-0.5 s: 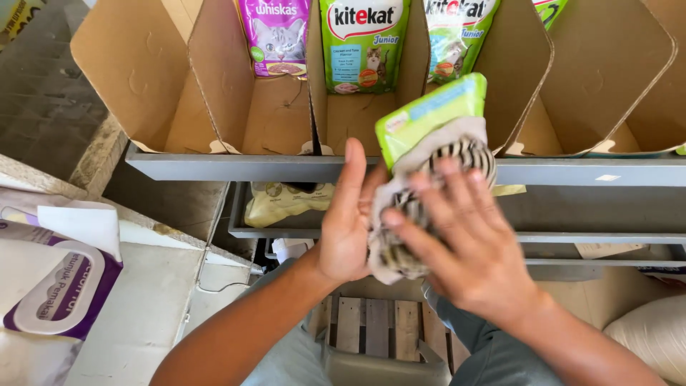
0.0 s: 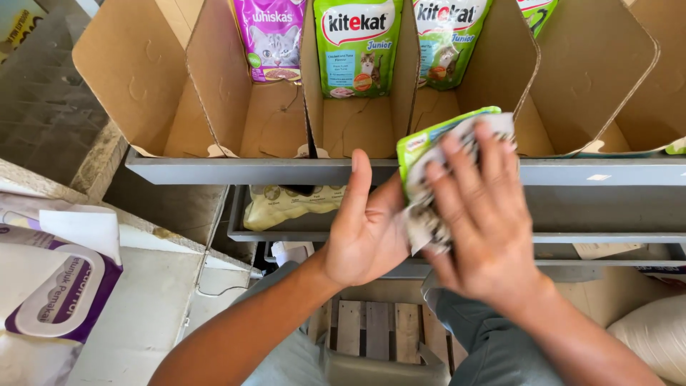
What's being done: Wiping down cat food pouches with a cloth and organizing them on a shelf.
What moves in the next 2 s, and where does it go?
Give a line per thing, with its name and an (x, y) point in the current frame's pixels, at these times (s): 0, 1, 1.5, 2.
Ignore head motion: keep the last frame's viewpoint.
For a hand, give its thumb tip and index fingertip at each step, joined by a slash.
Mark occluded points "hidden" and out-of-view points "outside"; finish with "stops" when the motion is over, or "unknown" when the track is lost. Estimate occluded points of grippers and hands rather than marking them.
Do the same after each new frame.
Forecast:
green Kitekat cat food pouch: (450, 172) (460, 166) (443, 159) (467, 168)
grey striped cloth: (450, 184) (463, 210) (485, 242) (444, 195)
left hand: (360, 161)/(456, 164) (366, 173)/(466, 130) (406, 163)/(424, 134) (389, 177)/(454, 148)
right hand: (414, 236)/(420, 172) (411, 249)/(470, 150) (494, 199)/(488, 185) (404, 251)/(434, 156)

